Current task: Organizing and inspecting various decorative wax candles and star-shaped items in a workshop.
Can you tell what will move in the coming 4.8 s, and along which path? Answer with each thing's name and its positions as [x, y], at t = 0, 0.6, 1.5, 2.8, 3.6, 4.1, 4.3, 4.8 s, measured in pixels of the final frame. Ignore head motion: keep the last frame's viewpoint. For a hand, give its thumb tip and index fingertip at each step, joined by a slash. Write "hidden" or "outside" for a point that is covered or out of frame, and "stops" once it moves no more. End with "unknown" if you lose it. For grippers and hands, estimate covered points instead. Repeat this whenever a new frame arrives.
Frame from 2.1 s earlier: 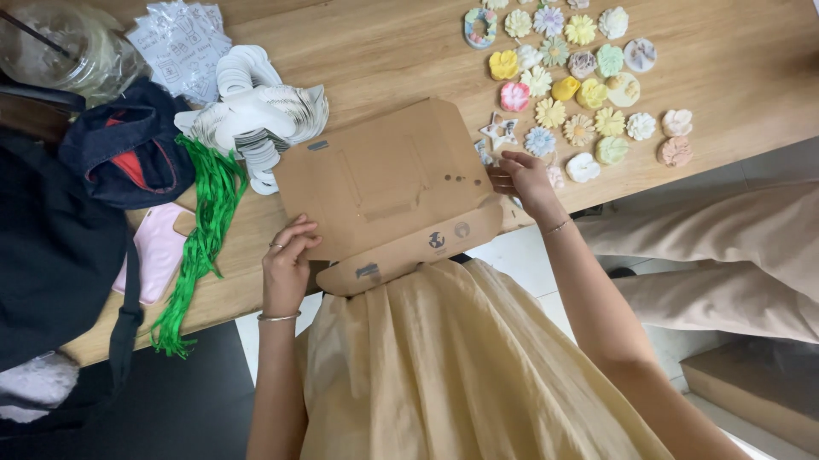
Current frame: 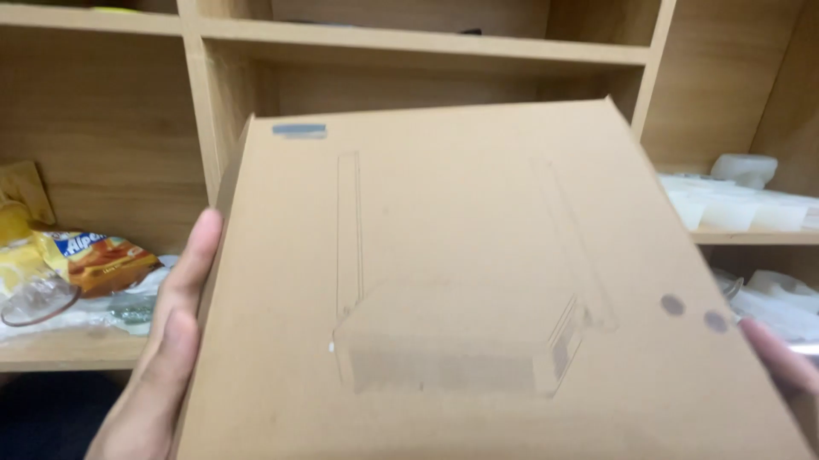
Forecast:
brown cardboard box: [461, 287] outside outside outside [429, 27] hidden hidden hidden
left hand: [119, 308]/[217, 222] outside outside [392, 84]/[389, 5] [409, 155]/[393, 69] outside outside outside
right hand: [771, 438]/outside outside outside [480, 30]/outside [535, 104]/[579, 47] outside/[532, 419] outside outside

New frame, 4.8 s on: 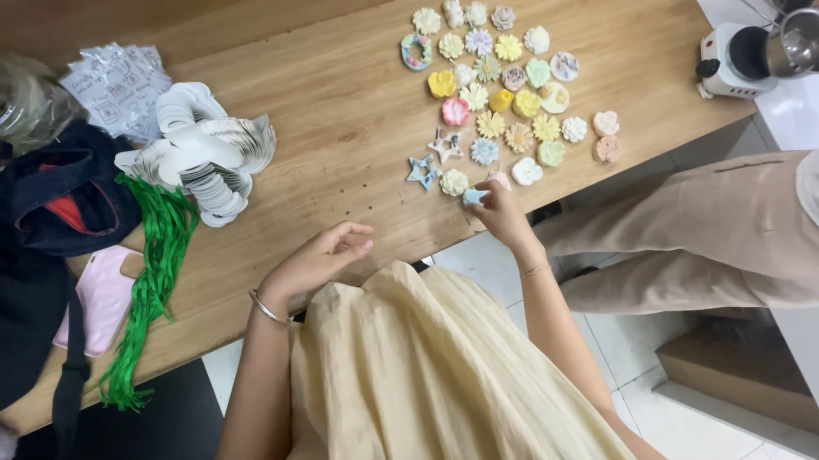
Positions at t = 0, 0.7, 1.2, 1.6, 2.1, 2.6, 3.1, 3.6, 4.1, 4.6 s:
blue star-shaped wax ornament: [424, 170] [424, 170] [424, 170] [424, 170] [427, 163] [473, 156] [500, 137] [509, 114] [610, 160] outside
left hand: [367, 247]/[372, 235] [371, 261]/[372, 253] [349, 258]/[353, 249] [327, 251]/[334, 244] [407, 186]/[393, 163] [445, 146]/[458, 151] [473, 130]/[482, 133] [498, 135]/[505, 103] [598, 192]/[614, 141] [806, 399]/outside
right hand: [468, 204]/[478, 187] [418, 197]/[440, 168] [421, 195]/[441, 174] [418, 191]/[435, 173] [430, 185]/[442, 157] [478, 171]/[484, 134] [545, 119]/[509, 110] [557, 119]/[524, 101] [665, 173]/[624, 146] outside

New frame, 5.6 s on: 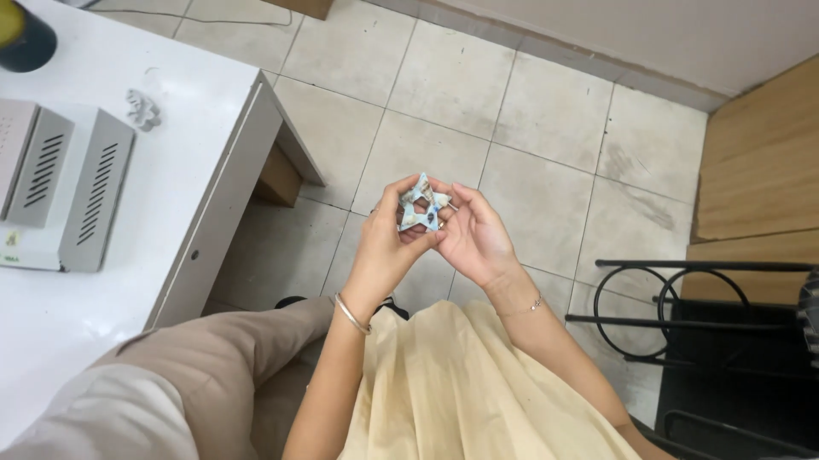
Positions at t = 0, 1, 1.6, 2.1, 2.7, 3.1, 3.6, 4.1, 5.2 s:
blue star-shaped wax ornament: [422, 206] outside outside outside outside outside outside outside outside
left hand: [442, 240]/[418, 183] outside outside outside outside outside outside outside outside
right hand: [460, 190]/[424, 186] outside outside outside outside outside outside outside outside

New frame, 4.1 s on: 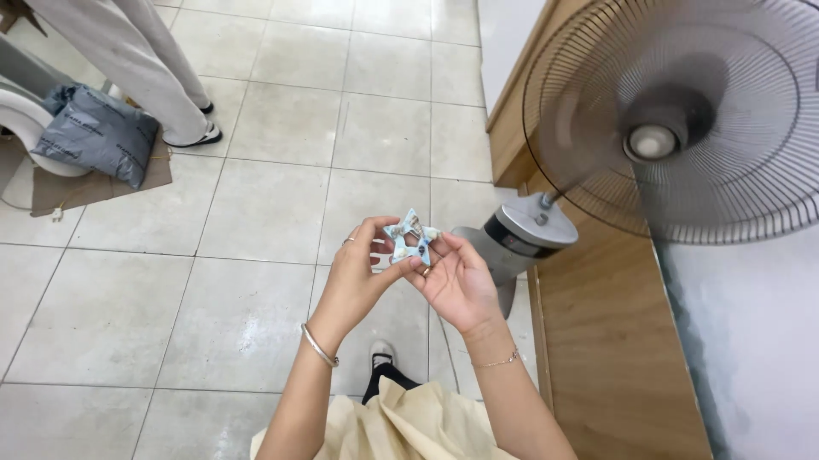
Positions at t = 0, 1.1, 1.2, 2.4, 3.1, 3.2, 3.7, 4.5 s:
blue star-shaped wax ornament: [412, 239] outside outside outside outside outside outside outside
left hand: [418, 264]/[399, 225] outside outside outside outside outside outside outside
right hand: [447, 236]/[421, 234] outside outside outside outside outside outside outside

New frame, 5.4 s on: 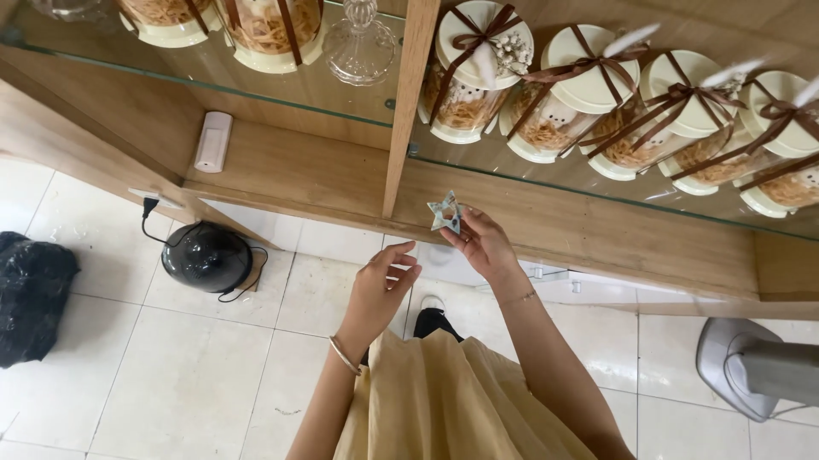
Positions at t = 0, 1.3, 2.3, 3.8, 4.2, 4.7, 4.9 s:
blue star-shaped wax ornament: [445, 213] [421, 186] [415, 186] hidden hidden hidden hidden
left hand: [418, 270]/[414, 244] [414, 294]/[409, 280] [420, 299]/[421, 283] outside outside outside outside
right hand: [467, 210]/[457, 210] [437, 177]/[433, 175] [488, 255]/[469, 244] outside outside outside outside

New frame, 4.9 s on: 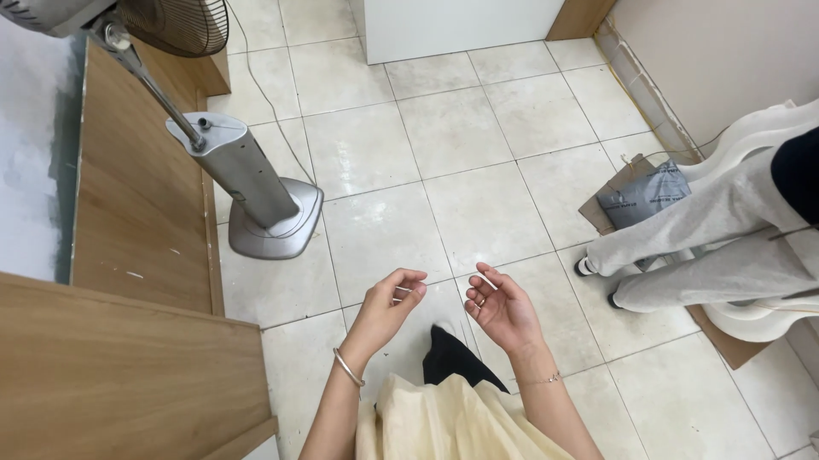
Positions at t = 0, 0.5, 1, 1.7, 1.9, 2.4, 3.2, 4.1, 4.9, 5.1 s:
left hand: [424, 288]/[424, 279] [437, 120]/[435, 117] [419, 17]/[417, 17] outside outside outside outside outside outside outside
right hand: [490, 273]/[479, 268] [480, 109]/[472, 108] [448, 14]/[441, 13] outside outside outside outside outside outside outside

